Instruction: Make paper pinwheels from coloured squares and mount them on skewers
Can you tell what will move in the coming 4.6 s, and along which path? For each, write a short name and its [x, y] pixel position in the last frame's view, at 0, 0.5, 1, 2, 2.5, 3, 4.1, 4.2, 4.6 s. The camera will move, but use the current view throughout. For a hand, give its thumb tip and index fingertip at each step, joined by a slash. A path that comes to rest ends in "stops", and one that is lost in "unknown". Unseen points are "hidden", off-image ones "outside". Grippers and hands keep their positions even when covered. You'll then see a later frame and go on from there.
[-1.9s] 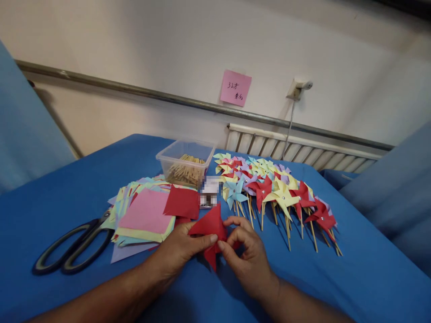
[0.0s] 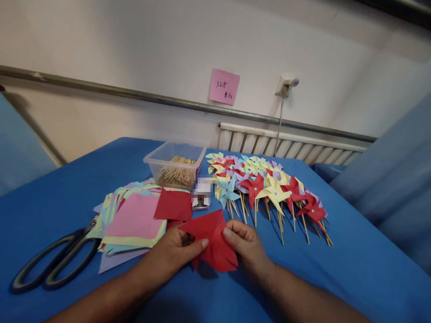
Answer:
red paper square folded into a pinwheel: [213, 240] [214, 241] [213, 242] [211, 253] [210, 252] [213, 248] [204, 225] [202, 224] [205, 227]
left hand: [215, 244]/[218, 236] [216, 246]/[220, 238] [213, 251]/[216, 247] [216, 259]/[213, 245] [216, 256]/[212, 241] [215, 251]/[209, 240] [199, 222]/[205, 216] [197, 220]/[202, 214] [202, 228]/[206, 222]
right hand: [225, 231]/[225, 243] [225, 231]/[224, 242] [222, 234]/[219, 240] [211, 254]/[217, 239] [210, 259]/[214, 239] [210, 251]/[214, 235] [227, 230]/[227, 218] [224, 236]/[223, 222] [211, 250]/[208, 251]

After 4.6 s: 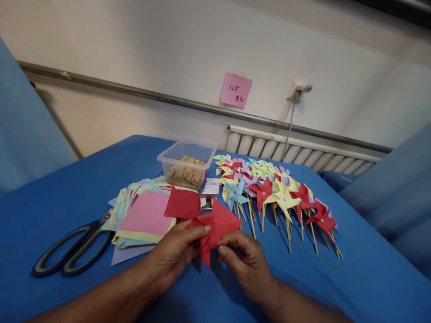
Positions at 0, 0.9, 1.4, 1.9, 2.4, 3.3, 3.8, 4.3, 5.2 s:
red paper square folded into a pinwheel: [215, 227] [220, 233] [221, 232] [220, 233] [220, 236] [220, 239] [219, 260] [221, 228] [214, 214]
left hand: [213, 227]/[216, 222] [220, 235]/[219, 230] [221, 235]/[220, 230] [222, 237]/[221, 236] [222, 239]/[219, 239] [222, 237]/[216, 236] [224, 259]/[223, 238] [222, 223]/[217, 214] [215, 214]/[218, 212]
right hand: [221, 250]/[218, 251] [227, 241]/[233, 252] [227, 240]/[235, 252] [225, 243]/[234, 255] [225, 245]/[233, 256] [234, 234]/[236, 220] [219, 257]/[221, 235] [224, 220]/[233, 213] [215, 211]/[222, 208]

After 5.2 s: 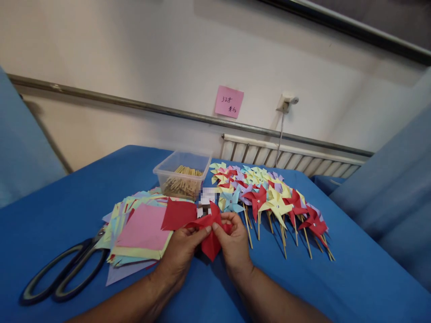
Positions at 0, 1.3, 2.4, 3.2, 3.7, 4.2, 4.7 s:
red paper square folded into a pinwheel: [212, 226] [208, 234] [209, 236] stops
left hand: [214, 226]/[216, 223] [207, 229]/[210, 232] [210, 229]/[212, 227] [211, 231]/[213, 229] [211, 232]/[213, 233] [211, 232]/[213, 233] [215, 238]/[214, 236]
right hand: [214, 222]/[220, 219] [217, 255]/[208, 252] [216, 257]/[209, 253] [216, 257]/[209, 254] [214, 257]/[209, 255] [214, 258]/[208, 256] [219, 244]/[219, 253]

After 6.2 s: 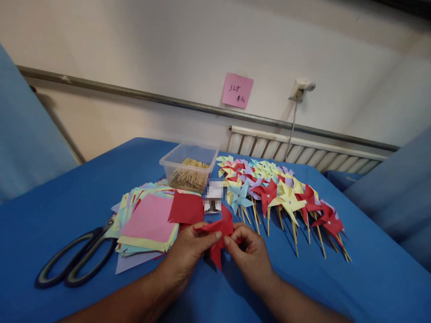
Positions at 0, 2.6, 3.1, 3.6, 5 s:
red paper square folded into a pinwheel: [221, 233] [190, 202] [190, 203] [192, 205] [193, 206]
left hand: [225, 234]/[224, 230] [191, 200]/[190, 203] [190, 201]/[191, 206] [193, 203]/[193, 206] [194, 204]/[196, 205]
right hand: [226, 239]/[234, 250] [210, 234]/[204, 228] [213, 211]/[209, 212] [210, 212]/[205, 207] [206, 212]/[201, 211]

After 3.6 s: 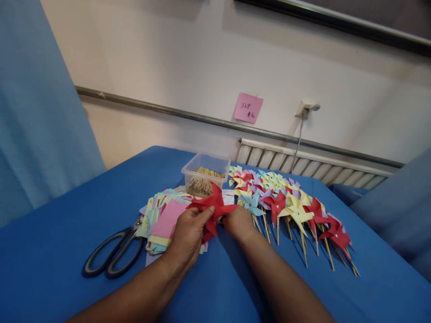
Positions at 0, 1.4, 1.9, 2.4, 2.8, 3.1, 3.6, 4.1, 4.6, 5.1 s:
red paper square folded into a pinwheel: [215, 208] [217, 209] [217, 210] [220, 212] [220, 213] stops
left hand: [217, 206]/[216, 209] [218, 207]/[218, 209] [219, 209]/[217, 212] [220, 212]/[217, 216] [221, 212]/[219, 217] [223, 213]/[219, 218] stops
right hand: [225, 217]/[220, 212] [221, 217]/[216, 215] [224, 209]/[223, 210] [232, 241]/[228, 244] [235, 234]/[231, 239] [236, 235]/[232, 236] [233, 235]/[231, 236] [234, 238]/[230, 241] [231, 243]/[226, 249] [233, 241]/[228, 244]

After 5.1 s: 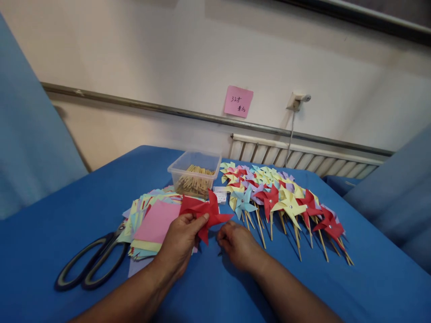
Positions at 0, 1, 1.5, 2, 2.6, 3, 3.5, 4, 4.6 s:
red paper square folded into a pinwheel: [210, 214] [210, 215] [210, 215] [208, 215] [215, 222] [214, 223] [216, 223] stops
left hand: [211, 214]/[208, 221] [211, 214]/[208, 221] [210, 214]/[205, 224] [209, 214]/[204, 223] [217, 226]/[217, 229] [219, 228]/[220, 227] stops
right hand: [224, 241]/[219, 245] [221, 252]/[220, 253] [226, 253]/[219, 252] [222, 251]/[216, 255] [223, 230]/[218, 233] [225, 229]/[219, 234] stops

